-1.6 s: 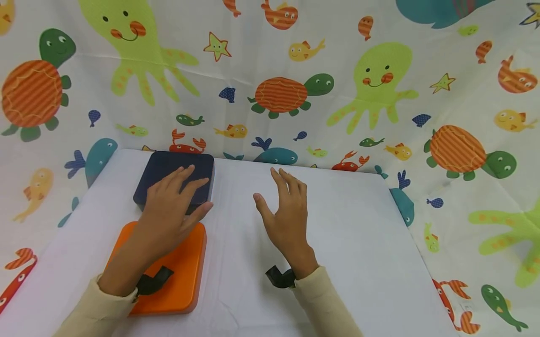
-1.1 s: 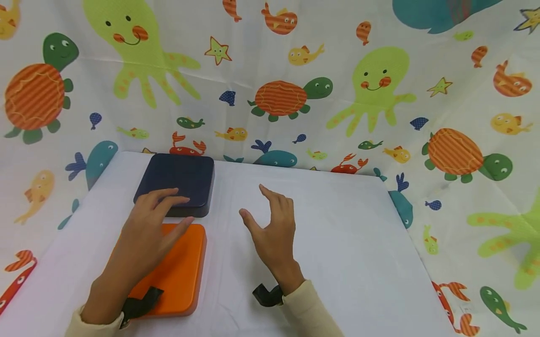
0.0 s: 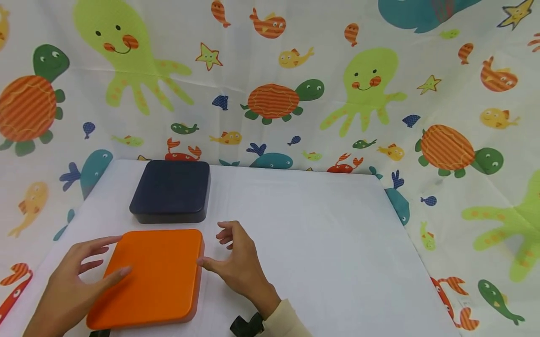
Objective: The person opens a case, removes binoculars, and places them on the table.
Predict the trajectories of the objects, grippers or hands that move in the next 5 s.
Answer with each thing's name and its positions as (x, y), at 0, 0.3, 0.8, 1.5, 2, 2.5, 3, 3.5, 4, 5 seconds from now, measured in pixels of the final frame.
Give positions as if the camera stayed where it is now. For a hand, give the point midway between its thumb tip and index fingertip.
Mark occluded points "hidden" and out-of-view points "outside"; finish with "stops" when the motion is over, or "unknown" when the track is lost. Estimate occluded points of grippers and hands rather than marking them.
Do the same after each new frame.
orange square lid: (150, 276) (150, 276) (149, 275) (149, 275) (150, 276) (149, 275) (149, 273) (150, 272) (146, 269) (210, 253)
left hand: (117, 249) (111, 257) (110, 259) (110, 259) (110, 261) (109, 261) (109, 262) (104, 268) (99, 267) (171, 250)
right hand: (201, 243) (195, 251) (186, 258) (186, 265) (188, 265) (188, 265) (189, 263) (190, 261) (188, 259) (245, 247)

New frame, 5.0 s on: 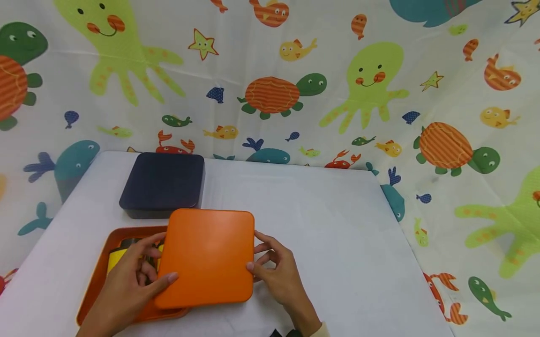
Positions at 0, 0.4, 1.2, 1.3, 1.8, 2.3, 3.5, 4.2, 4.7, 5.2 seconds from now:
orange square lid: (208, 256) (230, 261) (263, 260) (266, 260) (268, 262) (264, 264) stops
left hand: (165, 254) (191, 260) (227, 259) (230, 260) (234, 262) (230, 265) (228, 263) (161, 258) (137, 261) (132, 262)
right hand: (243, 249) (264, 256) (294, 257) (296, 257) (296, 261) (291, 261) (265, 247) (217, 252) (181, 258) (164, 259)

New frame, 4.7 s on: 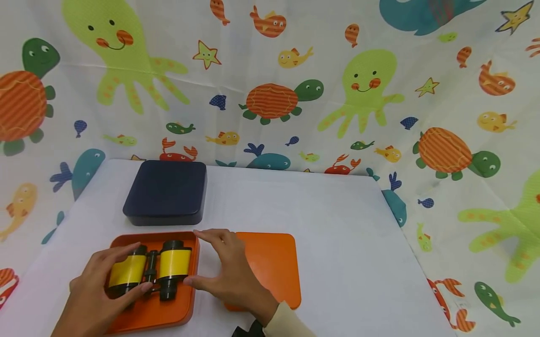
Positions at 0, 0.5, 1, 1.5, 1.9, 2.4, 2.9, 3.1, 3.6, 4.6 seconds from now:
yellow and black binoculars: (150, 268) (150, 268) (153, 268) (153, 268) (153, 265) (151, 264) (150, 259) (153, 257) (181, 254) (245, 249)
left hand: (139, 262) (134, 263) (135, 267) (135, 271) (134, 269) (131, 269) (126, 265) (132, 263) (161, 259) (230, 249)
right hand: (181, 258) (165, 260) (157, 269) (161, 265) (162, 262) (162, 261) (162, 256) (167, 253) (194, 251) (258, 248)

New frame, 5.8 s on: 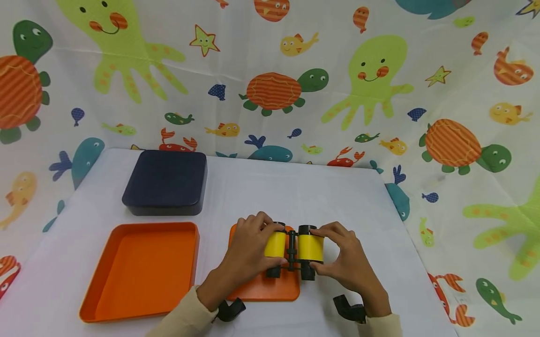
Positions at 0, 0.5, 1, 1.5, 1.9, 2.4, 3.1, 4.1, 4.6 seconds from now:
yellow and black binoculars: (292, 249) (305, 252) (314, 253) (316, 254) (320, 253) (328, 254) (332, 256) stops
left hand: (281, 247) (296, 249) (305, 249) (307, 249) (311, 249) (319, 250) (324, 252) (309, 243) (284, 236)
right hand: (306, 249) (320, 252) (329, 253) (330, 254) (334, 252) (342, 253) (346, 255) (329, 239) (290, 214)

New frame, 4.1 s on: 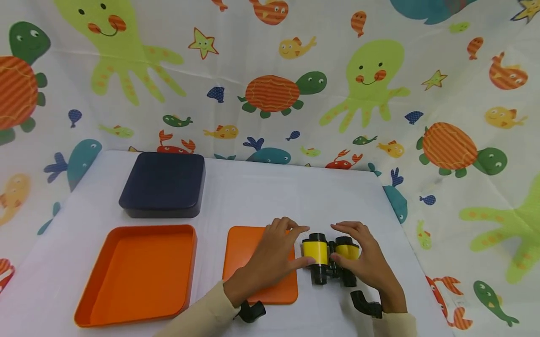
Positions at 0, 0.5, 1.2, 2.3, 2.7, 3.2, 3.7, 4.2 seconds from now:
left hand: (308, 245) (283, 238) (228, 225) (161, 175) (147, 169) (136, 172) (134, 177) (133, 178)
right hand: (327, 241) (289, 216) (246, 200) (198, 174) (189, 173) (190, 174) (189, 179) (188, 179)

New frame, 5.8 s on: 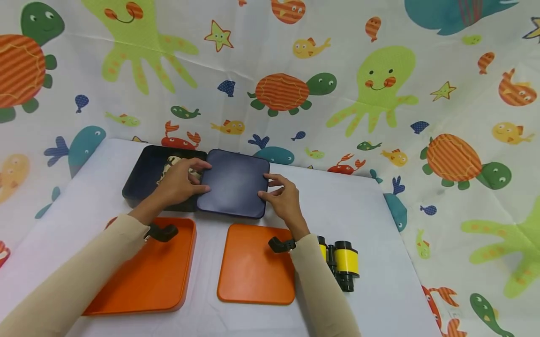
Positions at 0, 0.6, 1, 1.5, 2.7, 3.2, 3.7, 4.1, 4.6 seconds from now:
navy square lid: (235, 183) (248, 183) (252, 184) (256, 189) (257, 193) stops
left hand: (204, 178) (221, 179) (227, 181) (232, 186) (232, 190) (222, 176) (184, 162) (174, 169) (169, 173)
right hand: (256, 184) (268, 183) (272, 185) (275, 187) (274, 192) (275, 178) (245, 171) (220, 174) (197, 177)

